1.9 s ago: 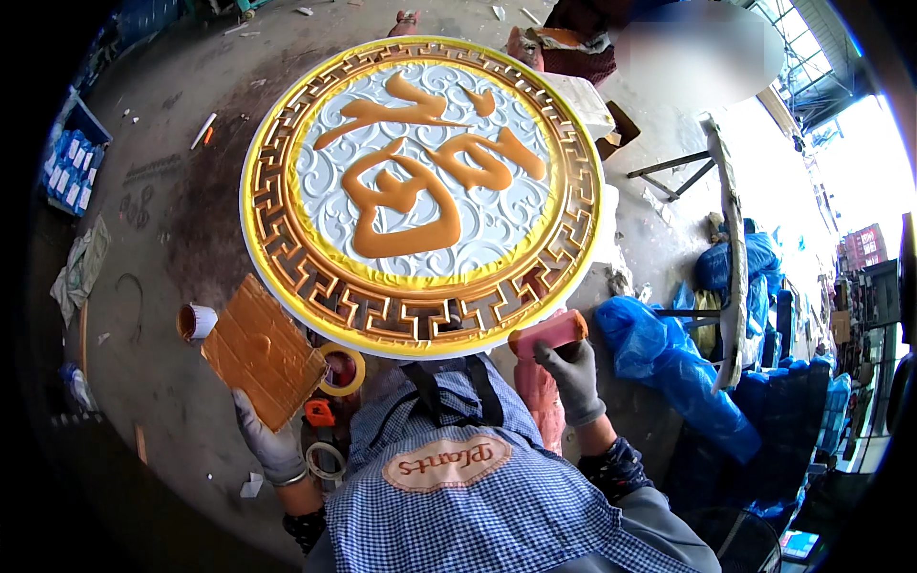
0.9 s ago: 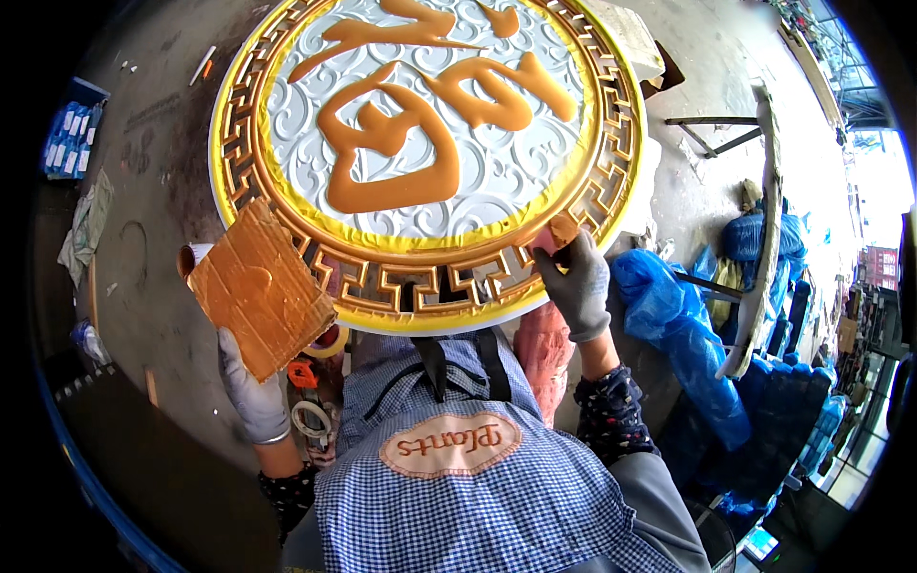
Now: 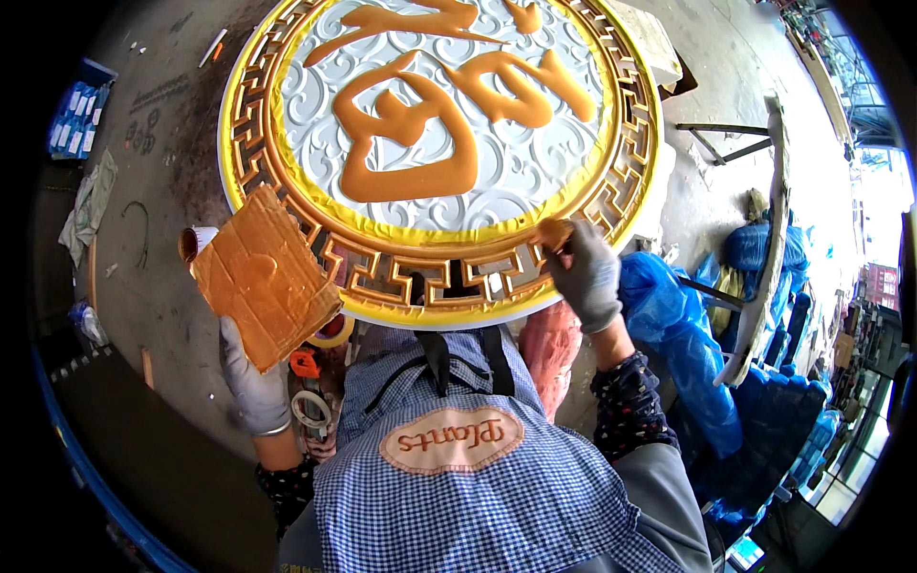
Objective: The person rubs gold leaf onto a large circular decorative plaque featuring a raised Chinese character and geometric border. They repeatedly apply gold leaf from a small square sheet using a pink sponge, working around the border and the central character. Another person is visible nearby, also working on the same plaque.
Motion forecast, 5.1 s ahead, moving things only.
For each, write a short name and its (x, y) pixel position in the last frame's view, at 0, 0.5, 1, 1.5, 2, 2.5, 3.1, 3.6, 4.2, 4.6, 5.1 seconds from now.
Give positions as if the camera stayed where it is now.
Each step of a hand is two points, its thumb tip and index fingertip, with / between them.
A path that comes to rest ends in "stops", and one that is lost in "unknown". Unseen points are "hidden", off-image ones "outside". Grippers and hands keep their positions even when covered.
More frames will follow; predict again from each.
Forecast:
gold-coated cardboard square: (265, 278) (266, 284) (344, 292) (369, 295) (301, 297) (277, 294) (269, 302) (269, 306) (263, 305) (248, 326) (247, 340)
pink sponge with gold tip: (555, 238) (567, 225) (445, 303) (400, 314) (551, 279) (487, 255) (483, 250) (486, 267) (484, 305) (436, 245) (447, 242)
left hand: (222, 327)/(234, 294) (222, 332)/(237, 297) (296, 321)/(312, 307) (322, 324)/(340, 318) (260, 338)/(280, 311) (248, 344)/(252, 315) (241, 350)/(250, 323) (243, 350)/(249, 325) (235, 353)/(245, 325) (227, 377)/(235, 345) (228, 388)/(235, 360)
right hand: (552, 247)/(563, 226) (562, 237)/(576, 223) (433, 325)/(435, 296) (402, 335)/(391, 297) (527, 295)/(542, 267) (480, 275)/(499, 266) (482, 267)/(496, 261) (489, 284)/(504, 269) (500, 308)/(490, 285) (422, 272)/(446, 257) (433, 264)/(460, 253)

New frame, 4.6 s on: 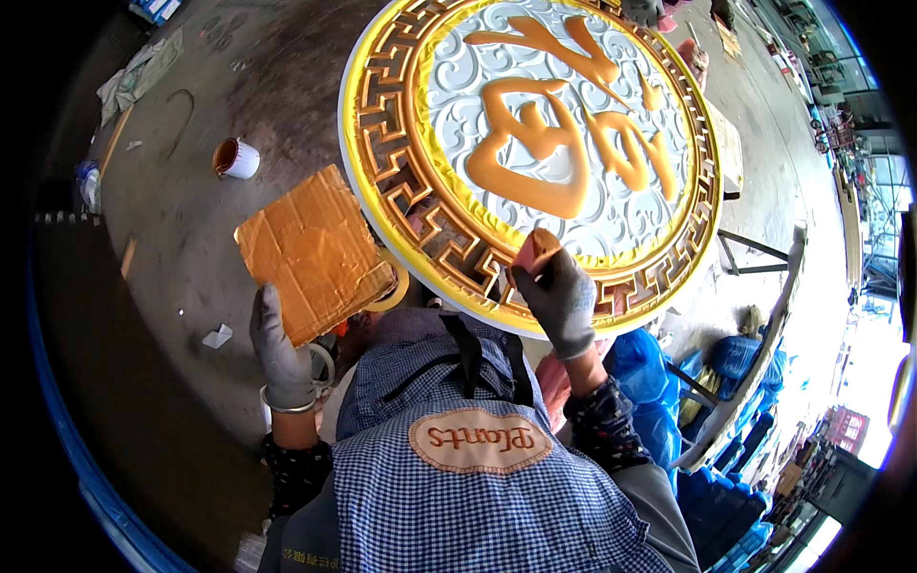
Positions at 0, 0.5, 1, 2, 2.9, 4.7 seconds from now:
gold-coated cardboard square: (312, 254) (299, 267) (290, 270) (282, 276) (313, 211) (330, 175)
pink sponge with gold tip: (536, 254) (539, 254) (495, 259) (490, 286) (576, 324) (675, 291)
left hand: (268, 296)/(283, 267) (258, 309)/(270, 283) (249, 312)/(265, 288) (250, 322)/(260, 299) (263, 247)/(287, 221) (296, 230)/(281, 188)
right hand: (514, 271)/(538, 267) (519, 269)/(546, 268) (500, 271)/(505, 246) (503, 294)/(499, 269) (561, 327)/(577, 311) (664, 294)/(679, 285)

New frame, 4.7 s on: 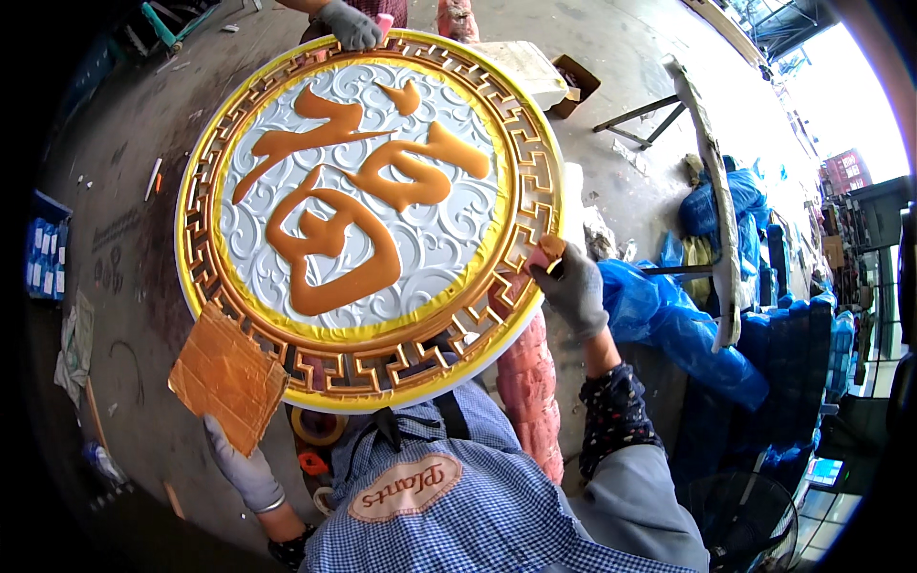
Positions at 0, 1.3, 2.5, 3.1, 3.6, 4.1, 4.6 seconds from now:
gold-coated cardboard square: (228, 377) (235, 402) (242, 505) (265, 523) (270, 527) (276, 532) (294, 538)
pink sponge with gold tip: (545, 255) (447, 334) (394, 423) (352, 429) (351, 441) (355, 442) (360, 446)
left hand: (237, 428)/(206, 410) (223, 457)/(225, 426) (256, 548)/(248, 519) (295, 563)/(281, 548) (300, 570)/(283, 557) (307, 572)/(285, 564) (320, 568)/(304, 559)
right hand: (535, 267)/(545, 247) (439, 350)/(434, 333) (392, 441)/(389, 427) (356, 453)/(351, 438) (359, 464)/(345, 450) (363, 462)/(349, 449) (368, 465)/(358, 451)

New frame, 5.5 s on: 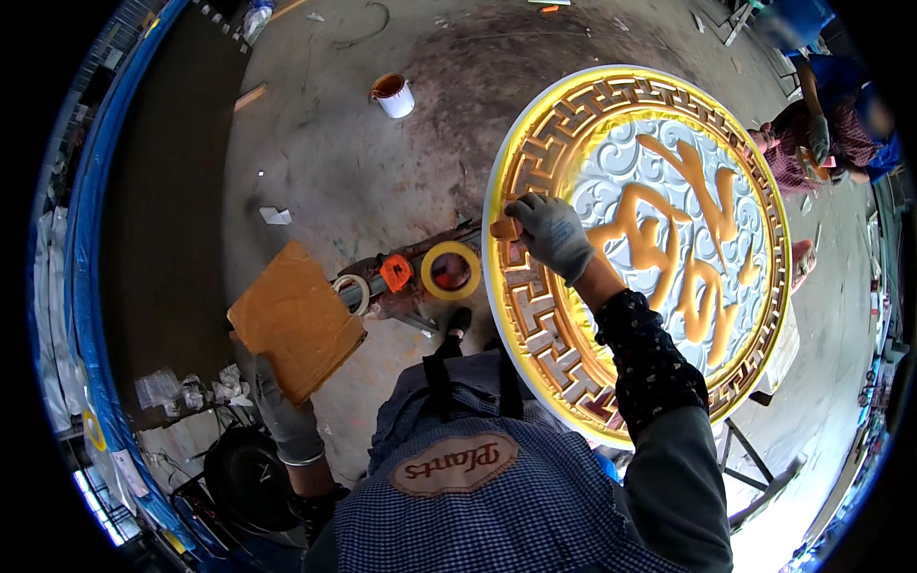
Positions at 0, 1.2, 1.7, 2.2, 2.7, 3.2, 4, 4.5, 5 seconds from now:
pink sponge with gold tip: (506, 229) (514, 182) (529, 191) (529, 174) (532, 179) (519, 209) (506, 225) (595, 202) (547, 232)
left hand: (261, 364)/(260, 341) (282, 383)/(260, 363) (267, 377)/(263, 357) (274, 380)/(260, 360) (263, 372)/(261, 353) (269, 366)/(247, 345) (258, 364)/(257, 342) (290, 360)/(260, 338) (278, 356)/(267, 336)
right hand: (518, 234)/(513, 211) (519, 196)/(523, 175) (543, 189)/(537, 176) (538, 180)/(531, 169) (542, 185)/(535, 171) (530, 218)/(527, 198) (517, 235)/(520, 211) (579, 215)/(586, 194) (553, 240)/(550, 226)

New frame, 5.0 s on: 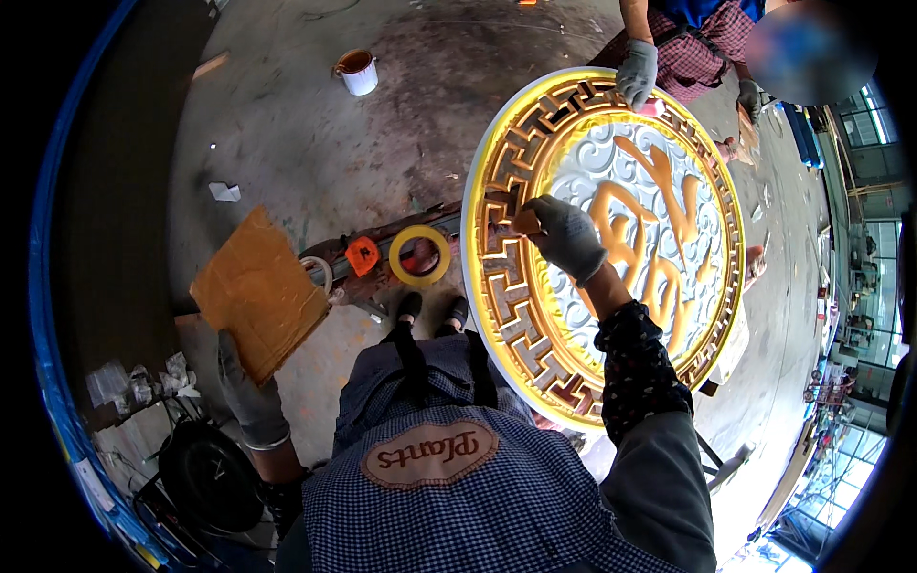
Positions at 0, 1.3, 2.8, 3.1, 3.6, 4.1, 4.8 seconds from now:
gold-coated cardboard square: (259, 294) (359, 228) (461, 289) (456, 265) (451, 248) (452, 237) (428, 222)
pink sponge with gold tip: (526, 222) (549, 329) (609, 420) (620, 395) (602, 380) (611, 382) (653, 413)
left hand: (241, 346)/(227, 323) (299, 264)/(314, 242) (413, 274)/(427, 262) (404, 248)/(427, 246) (406, 252)/(415, 229) (406, 224)/(423, 219) (375, 220)/(389, 200)
right hand: (531, 231)/(529, 216) (532, 344)/(545, 314) (592, 414)/(607, 411) (611, 393)/(622, 395) (591, 382)/(603, 389) (601, 388)/(612, 394) (644, 408)/(657, 405)

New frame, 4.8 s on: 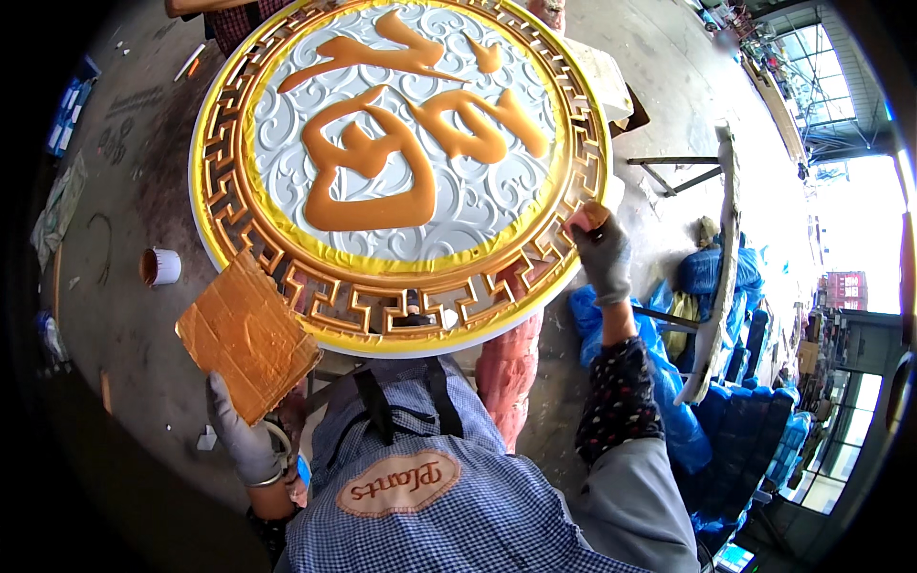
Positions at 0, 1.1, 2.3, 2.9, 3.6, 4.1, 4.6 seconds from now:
gold-coated cardboard square: (246, 335) (235, 321) (218, 299) (221, 295) (215, 333) (211, 373) (209, 401)
pink sponge with gold tip: (586, 219) (588, 173) (571, 128) (592, 170) (586, 199) (582, 200) (501, 251)
left hand: (220, 386)/(216, 359) (242, 384)/(205, 361) (213, 372)/(185, 343) (234, 366)/(187, 339) (239, 395)/(189, 379) (232, 432)/(194, 418) (224, 453)/(190, 440)
right hand: (571, 225)/(581, 208) (579, 184)/(579, 167) (572, 135)/(571, 126) (590, 182)/(591, 169) (593, 198)/(590, 188) (572, 211)/(578, 191) (496, 266)/(514, 257)

